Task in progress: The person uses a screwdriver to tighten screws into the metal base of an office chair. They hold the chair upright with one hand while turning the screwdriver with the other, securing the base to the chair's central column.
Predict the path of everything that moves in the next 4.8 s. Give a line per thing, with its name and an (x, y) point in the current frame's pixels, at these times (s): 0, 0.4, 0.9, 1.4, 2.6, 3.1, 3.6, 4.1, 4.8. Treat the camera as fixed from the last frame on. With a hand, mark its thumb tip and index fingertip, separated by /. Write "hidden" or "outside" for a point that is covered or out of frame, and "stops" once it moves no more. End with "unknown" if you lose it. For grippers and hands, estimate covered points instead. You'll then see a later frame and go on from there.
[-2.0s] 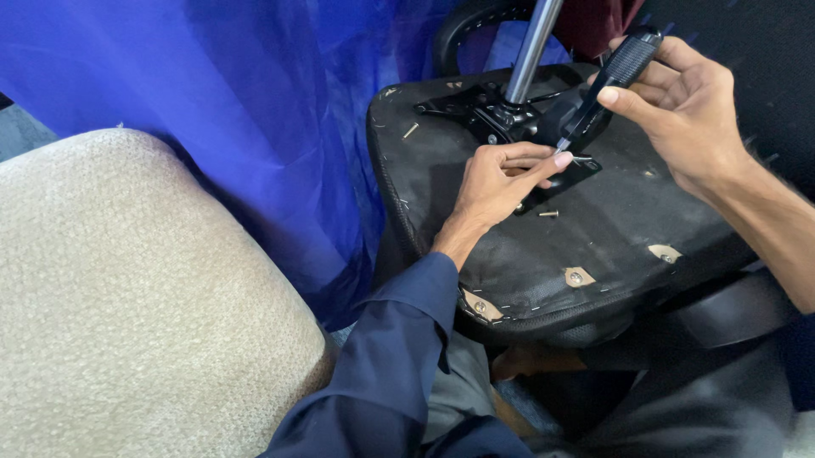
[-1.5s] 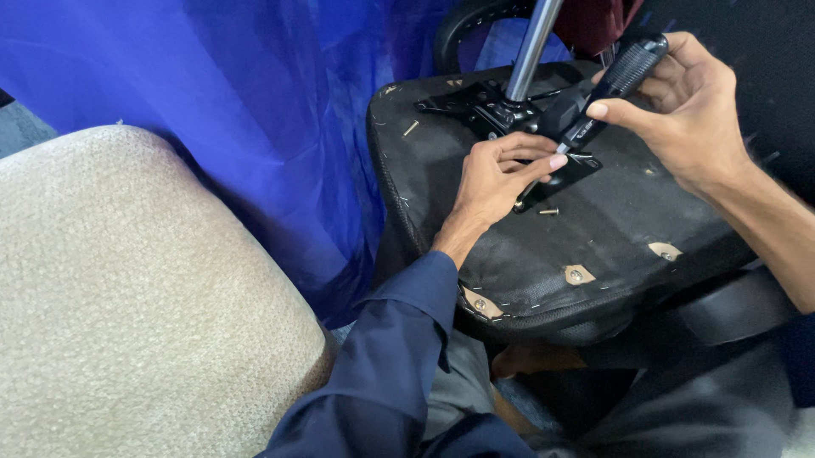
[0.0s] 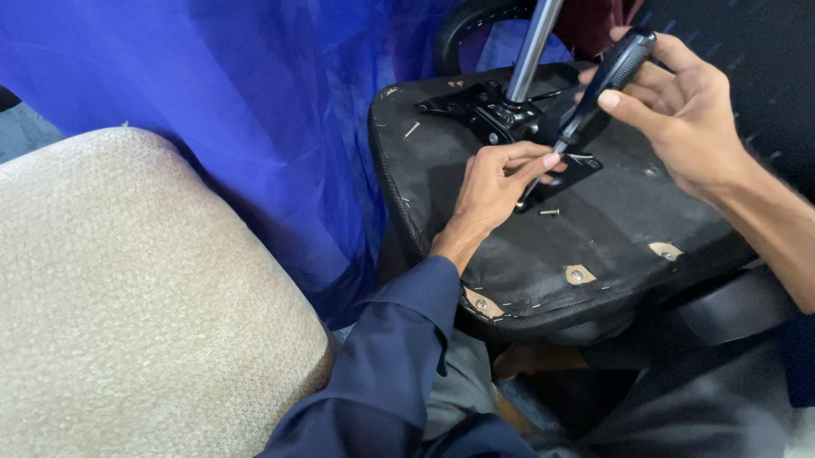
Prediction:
left hand: (559, 158)/(563, 153) (557, 162)/(559, 153) (556, 160)/(556, 154) (558, 160)/(559, 154) (558, 169)/(550, 160) (555, 166)/(547, 159) (553, 171)/(543, 158) (551, 176)/(542, 159) (549, 161)/(553, 157)
right hand: (606, 98)/(614, 38) (616, 96)/(616, 44) (614, 98)/(614, 48) (608, 99)/(610, 52) (583, 113)/(595, 71) (579, 115)/(587, 73) (579, 115)/(587, 69) (582, 116)/(592, 68) (604, 105)/(604, 55)

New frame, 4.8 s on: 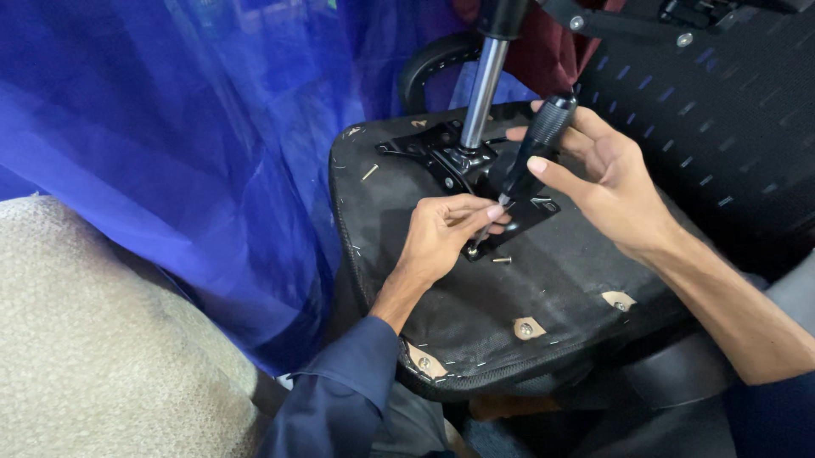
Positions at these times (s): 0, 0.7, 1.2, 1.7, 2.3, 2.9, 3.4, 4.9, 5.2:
left hand: (498, 210)/(505, 205) (502, 224)/(495, 206) (500, 222)/(497, 206) (504, 223)/(497, 210) (503, 210)/(509, 203) (508, 222)/(505, 200) (509, 227)/(501, 201) (501, 212)/(506, 199) (502, 214)/(505, 202)
right hand: (536, 167)/(538, 116) (524, 172)/(532, 119) (532, 165)/(535, 130) (525, 171)/(533, 129) (539, 166)/(542, 109) (533, 165)/(548, 105) (534, 166)/(546, 119) (536, 158)/(543, 114) (533, 161)/(553, 101)

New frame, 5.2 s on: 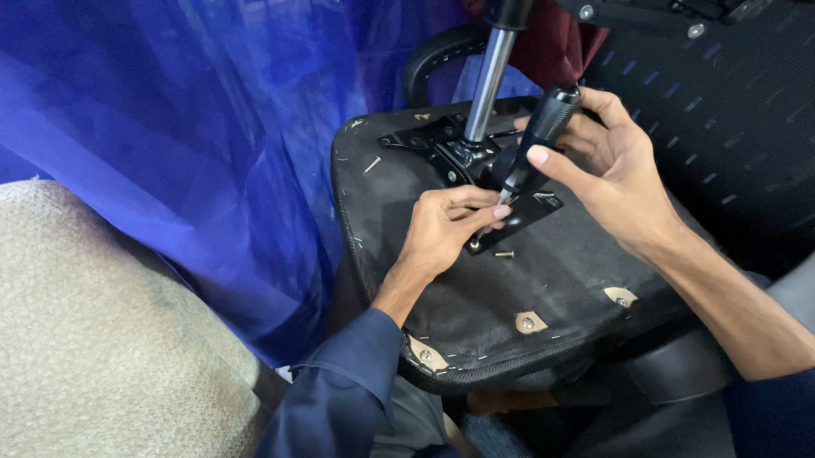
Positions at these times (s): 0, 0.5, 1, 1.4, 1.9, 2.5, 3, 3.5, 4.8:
left hand: (503, 209)/(505, 198) (506, 209)/(506, 200) (506, 206)/(509, 195) (505, 205)/(507, 194) (514, 214)/(518, 208) (505, 210)/(506, 192) (507, 204)/(513, 188) (503, 209)/(503, 190) (503, 207)/(501, 188)
right hand: (535, 156)/(556, 95) (541, 159)/(543, 102) (549, 161)/(552, 100) (546, 162)/(558, 93) (534, 156)/(552, 86) (542, 148)/(571, 85) (548, 143)/(565, 74) (545, 143)/(557, 87) (550, 140)/(559, 88)

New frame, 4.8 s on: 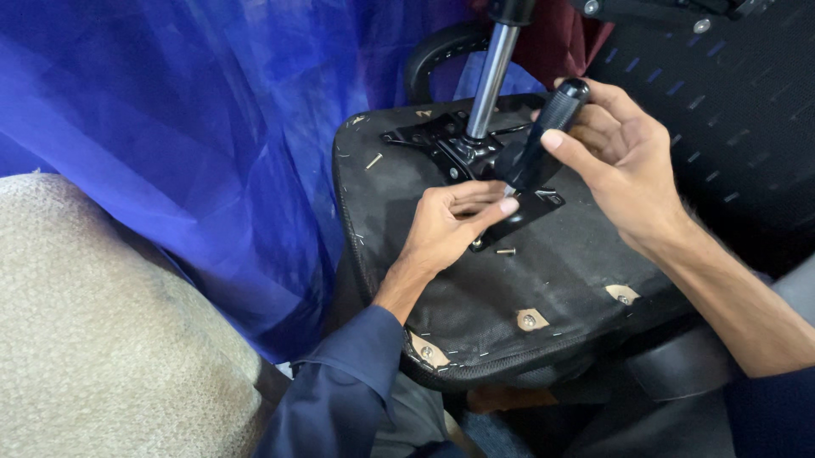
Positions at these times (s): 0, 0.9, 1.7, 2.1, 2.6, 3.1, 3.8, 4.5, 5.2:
black-handled screwdriver: (537, 142) (545, 149) (533, 144) (535, 143) (540, 146) (559, 135) (547, 153) (557, 152) (542, 162)
left hand: (505, 207)/(504, 190) (506, 213)/(501, 191) (507, 215)/(502, 189) (504, 206)/(506, 189) (508, 215)/(501, 188) (508, 213)/(499, 186) (513, 200)/(502, 175) (511, 185)/(504, 165) (526, 193)/(505, 163)
right hand: (553, 141)/(563, 90) (549, 139)/(556, 98) (550, 142)/(564, 85) (561, 132)/(571, 88) (549, 147)/(564, 88) (571, 115)/(592, 64) (540, 157)/(584, 109) (556, 159)/(588, 101) (540, 172)/(570, 120)

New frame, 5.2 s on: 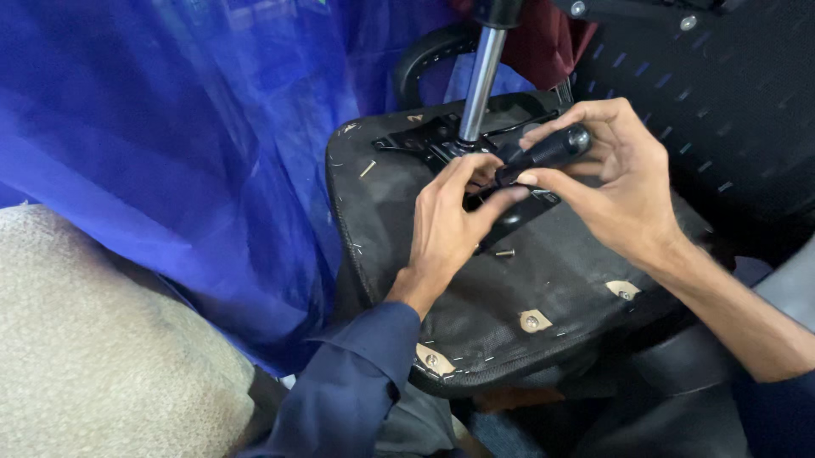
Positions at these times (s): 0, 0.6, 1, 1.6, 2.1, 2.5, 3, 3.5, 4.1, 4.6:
black-handled screwdriver: (532, 160) (532, 150) (530, 141) (525, 117) (531, 131) (529, 133) (525, 137) (540, 124) (552, 143) (554, 151)
left hand: (518, 193)/(496, 164) (510, 184)/(497, 155) (509, 175)/(493, 147) (520, 161)/(497, 126) (506, 166)/(495, 138) (507, 169)/(505, 141) (506, 170)/(506, 133) (497, 168)/(500, 146) (492, 143)/(471, 120) (483, 143)/(457, 124)
right hand: (531, 171)/(558, 118) (512, 165)/(526, 126) (516, 156)/(533, 121) (515, 138)/(522, 97) (514, 160)/(523, 115) (511, 173)/(516, 128) (508, 176)/(520, 126) (515, 152)/(509, 133) (506, 167)/(510, 157) (507, 178)/(510, 169)

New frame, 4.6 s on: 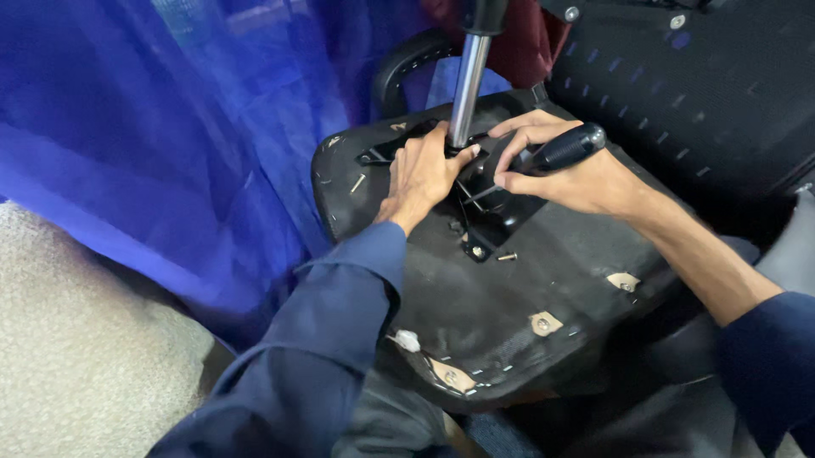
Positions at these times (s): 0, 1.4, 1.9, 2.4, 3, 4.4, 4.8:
black-handled screwdriver: (548, 158) (517, 111) (476, 149) (466, 159) (556, 104) (528, 131) (538, 117)
black metal chair base with chrome column: (461, 162) (432, 167) (422, 177) (420, 177) (429, 188) (423, 180) (428, 174)
black upholstered chair seat: (520, 257) (514, 251) (511, 252) (510, 249) (502, 239) stops
left hand: (476, 150)/(450, 132) (448, 165)/(421, 155) (432, 185)/(411, 167) (429, 185)/(412, 165) (454, 126)/(442, 102) (444, 133)/(448, 139) (453, 119)/(454, 127)
right hand: (502, 186)/(505, 177) (516, 109)/(509, 135) (474, 167)/(493, 177) (476, 172)/(477, 157) (550, 91)/(545, 88) (472, 161)/(501, 143) (478, 150)/(508, 128)

